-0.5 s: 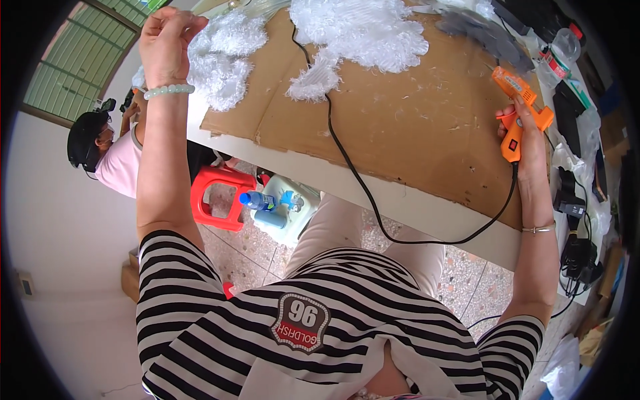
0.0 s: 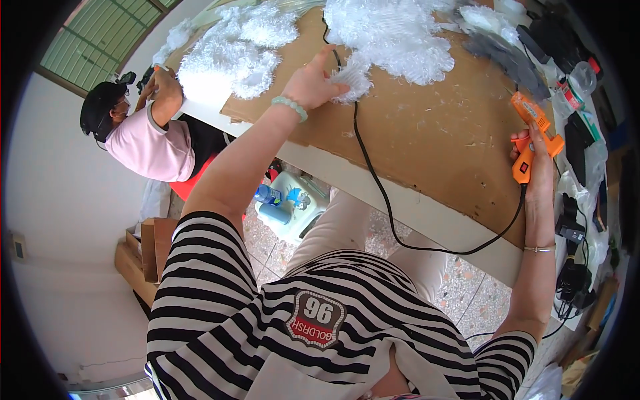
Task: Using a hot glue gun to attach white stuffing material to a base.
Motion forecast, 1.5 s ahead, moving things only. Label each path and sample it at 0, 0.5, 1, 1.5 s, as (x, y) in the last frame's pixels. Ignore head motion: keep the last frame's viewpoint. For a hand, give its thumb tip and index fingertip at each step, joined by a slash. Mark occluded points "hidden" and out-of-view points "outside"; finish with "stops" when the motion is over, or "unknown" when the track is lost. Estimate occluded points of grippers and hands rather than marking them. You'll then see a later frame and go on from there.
small white fluffy wing piece: (351, 78) (259, 61) (271, 24) (271, 24)
left hand: (347, 90)/(333, 49) (250, 51)/(246, 45) (280, 32)/(277, 28) (390, 11)/(381, 1)

